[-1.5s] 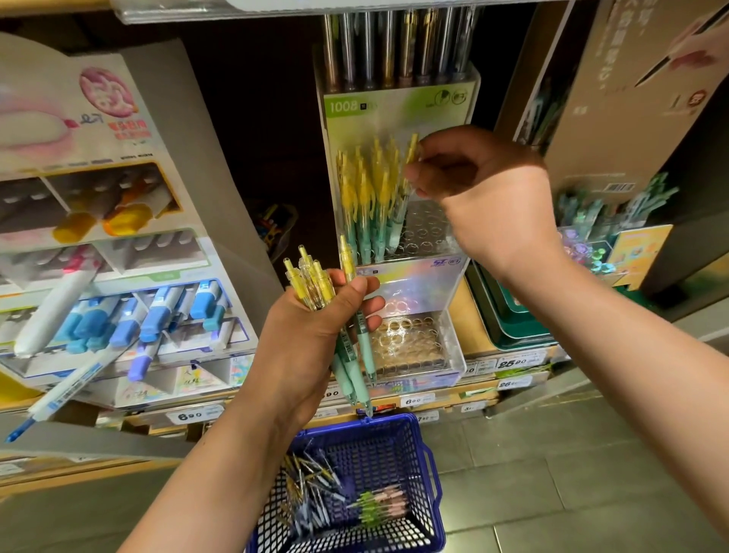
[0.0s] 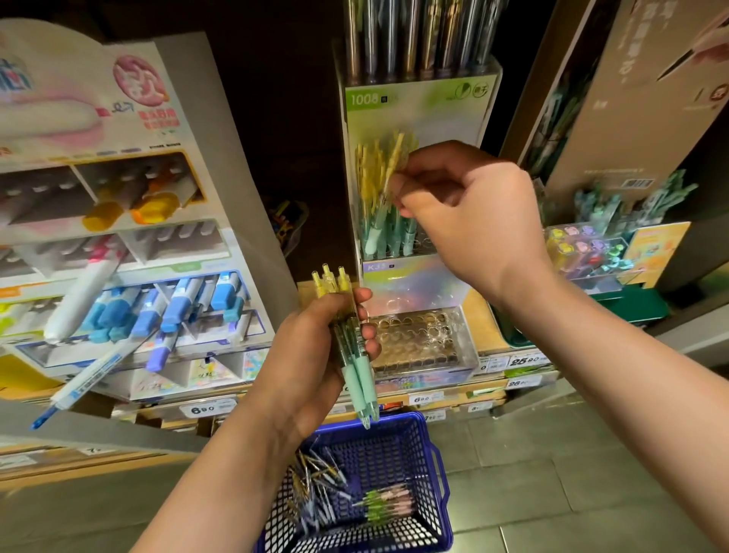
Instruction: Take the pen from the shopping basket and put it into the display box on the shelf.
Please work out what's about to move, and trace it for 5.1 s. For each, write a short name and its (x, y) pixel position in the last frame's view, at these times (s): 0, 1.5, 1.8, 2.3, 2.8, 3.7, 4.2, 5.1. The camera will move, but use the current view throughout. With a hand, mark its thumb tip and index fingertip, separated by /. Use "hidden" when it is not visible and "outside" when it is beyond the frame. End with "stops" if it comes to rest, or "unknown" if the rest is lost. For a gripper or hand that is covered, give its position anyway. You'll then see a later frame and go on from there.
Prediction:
bunch of yellow and mint pens: (347, 340) (342, 337) (350, 339) (363, 331) hidden hidden hidden hidden
yellow and mint pen: hidden (408, 192) (385, 213) stops
yellow and mint pen: hidden hidden (357, 299) (374, 281) (450, 172) hidden hidden hidden
yellow and mint pen: hidden hidden (346, 351) (362, 334) (352, 332) (386, 284) (455, 178) (421, 210)
left hand: (357, 294)/(377, 296) (351, 292)/(349, 299) (356, 284)/(384, 284) (378, 282)/(398, 288) (330, 264)/(367, 290) (387, 280)/(392, 262) (384, 276)/(390, 272) (381, 291)/(380, 278)
right hand: (395, 183)/(395, 179) (426, 173)/(418, 164) (386, 209)/(384, 201) (383, 242)/(389, 263) (471, 150)/(463, 144) (413, 228)/(411, 237) (476, 159)/(474, 153) (429, 201)/(422, 197)

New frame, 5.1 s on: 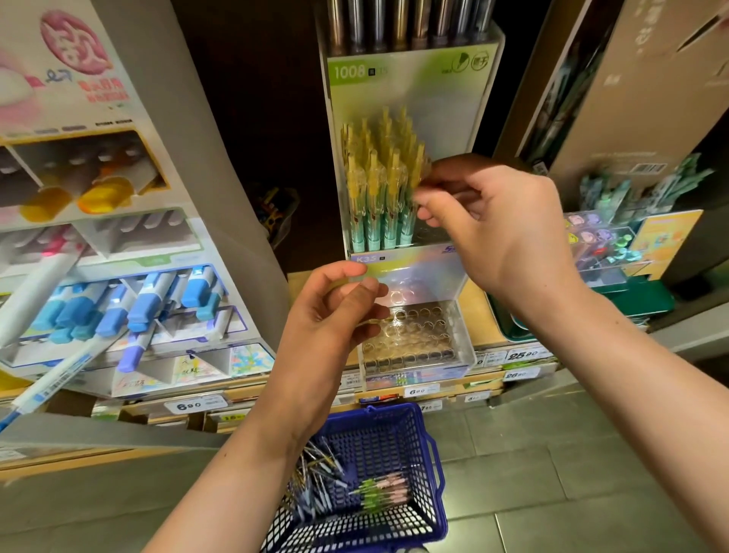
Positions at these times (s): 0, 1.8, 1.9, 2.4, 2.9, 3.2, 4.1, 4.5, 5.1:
green and pink pen: hidden hidden hidden hidden hidden hidden hidden (370, 486) (330, 486)
left hand: (369, 286)/(369, 271) (322, 506)/(329, 502) (328, 499)/(334, 496) (347, 472)/(352, 483) (333, 477)/(338, 488) (335, 476)/(338, 479) (329, 476)/(336, 477) stops
right hand: (421, 188)/(413, 183) (375, 507)/(372, 499) (375, 508)/(373, 500) (389, 503)/(380, 500) unknown

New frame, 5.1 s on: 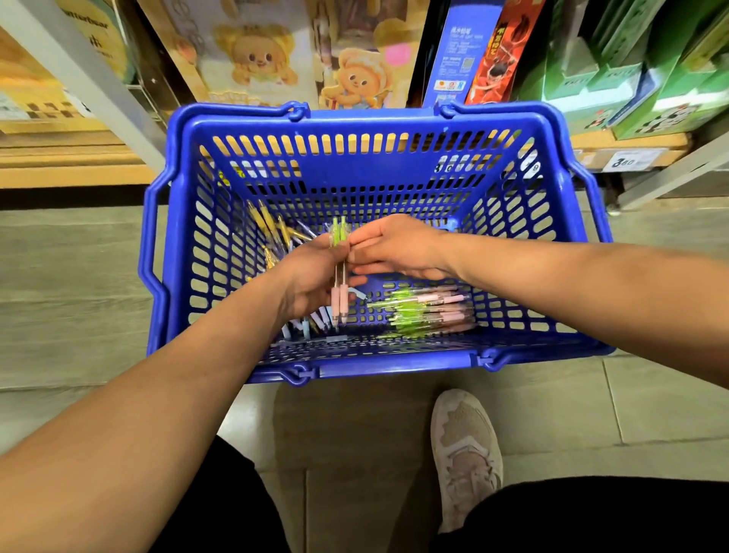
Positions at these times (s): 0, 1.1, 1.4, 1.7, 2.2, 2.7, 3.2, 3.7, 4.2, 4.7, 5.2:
bunch of green and pink pens: (339, 271) (326, 273) (335, 267) (329, 258) (317, 263) (324, 266) (324, 257) (319, 267) (325, 264) (332, 254) (331, 252)
green and pink pen: hidden (409, 290) (355, 257) hidden hidden hidden hidden hidden hidden hidden hidden
green and pink pen: hidden hidden hidden hidden (421, 294) (365, 253) (334, 255) hidden hidden hidden hidden
green and pink pen: hidden hidden hidden hidden hidden hidden hidden (421, 297) (356, 257) (343, 256) hidden
left hand: (347, 248)/(354, 250) (341, 245)/(353, 250) (350, 242)/(367, 256) (338, 237)/(349, 246) (332, 246)/(341, 253) (338, 243)/(351, 244) (334, 239)/(334, 242) (335, 252)/(337, 258) (338, 238)/(346, 251) (345, 221)/(349, 242) (354, 229)/(352, 243)
right hand: (352, 260)/(342, 253) (422, 291)/(431, 295) (357, 271)/(360, 272) (368, 267)/(368, 271) (438, 289)/(431, 288) (360, 252)/(366, 255) (370, 268)/(366, 266) (434, 291)/(422, 295) (356, 257)/(356, 260) (369, 259)/(364, 259) (459, 295)/(455, 302)

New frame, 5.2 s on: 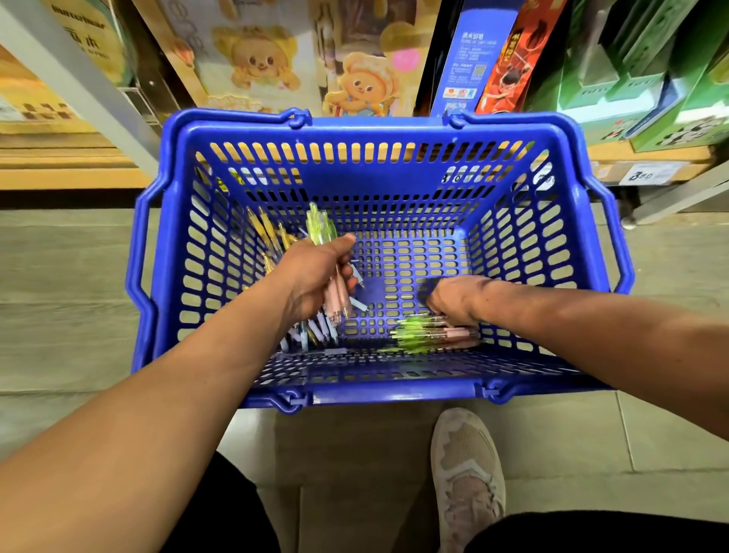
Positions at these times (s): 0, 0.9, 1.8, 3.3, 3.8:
green and pink pen: (433, 318) (352, 262) hidden hidden hidden
right hand: (463, 309)/(459, 316) (354, 268)/(353, 264) (448, 310)/(440, 316) (432, 327)/(429, 327) (420, 314)/(415, 313)

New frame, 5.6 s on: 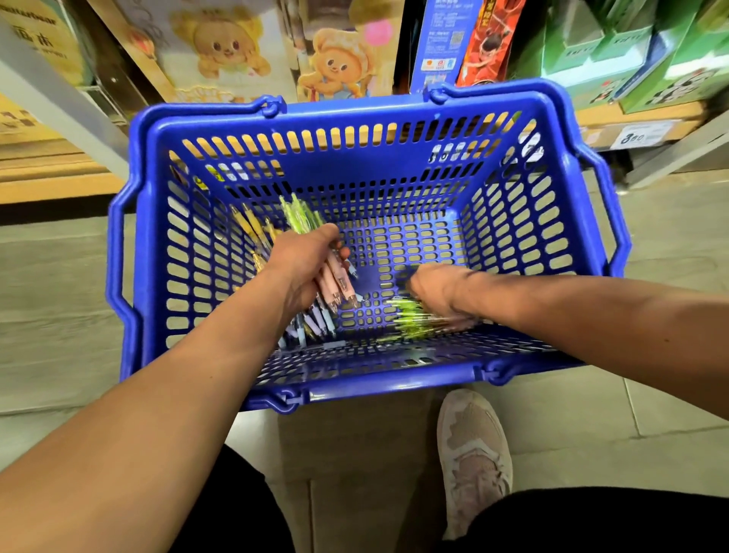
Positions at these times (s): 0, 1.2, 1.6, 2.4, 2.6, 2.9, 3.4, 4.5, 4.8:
bunch of green and pink pens: (321, 252) (337, 287) hidden hidden hidden hidden hidden hidden hidden
green and pink pen: (428, 304) (634, 202) hidden hidden hidden hidden hidden hidden hidden
left hand: (340, 233)/(341, 240) (430, 215)/(409, 217) unknown
right hand: (429, 296)/(426, 298) (518, 155)/(513, 173) unknown

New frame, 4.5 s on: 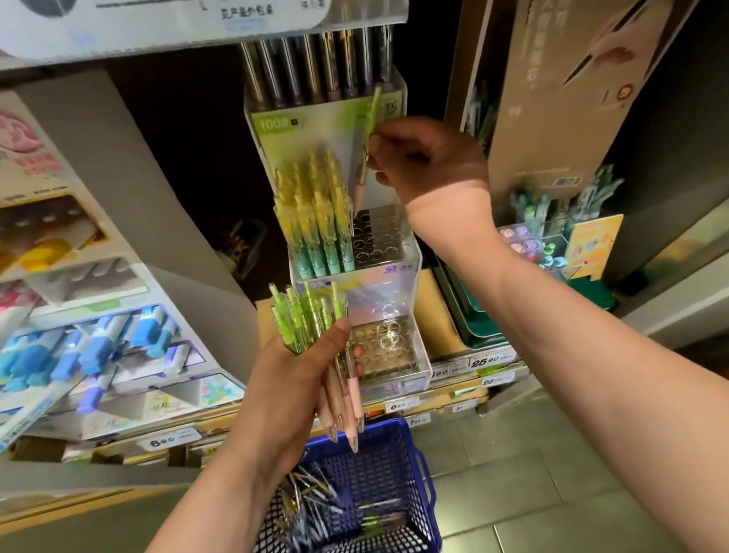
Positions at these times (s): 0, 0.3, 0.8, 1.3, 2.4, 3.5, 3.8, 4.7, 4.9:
bunch of green and pink pens: (325, 359) (325, 355) (337, 347) (331, 344) (328, 341) (328, 346) (326, 346) (332, 340) (337, 346)
green and pink pen: (367, 154) (348, 187) stops
green and pink pen: hidden hidden (363, 340) (378, 249) (365, 196) stops
green and pink pen: hidden hidden hidden hidden (352, 343) (394, 153) (378, 193) stops
green and pink pen: hidden hidden hidden hidden hidden (352, 334) (353, 330) (367, 304) (410, 194)
left hand: (343, 324)/(350, 329) (345, 322)/(352, 324) (362, 312)/(369, 328) (354, 311)/(364, 313) (338, 299)/(349, 303) (348, 311)/(357, 311) (353, 316)/(354, 307) (358, 303)/(370, 309) (358, 306)/(369, 305)
right hand: (378, 144)/(374, 137) (353, 183)/(351, 175) (360, 283)/(361, 287) (403, 209)/(395, 207) (351, 298)/(351, 292) (405, 133)/(408, 124) (386, 174)/(386, 166) (372, 268)/(371, 269) (423, 170)/(422, 165)

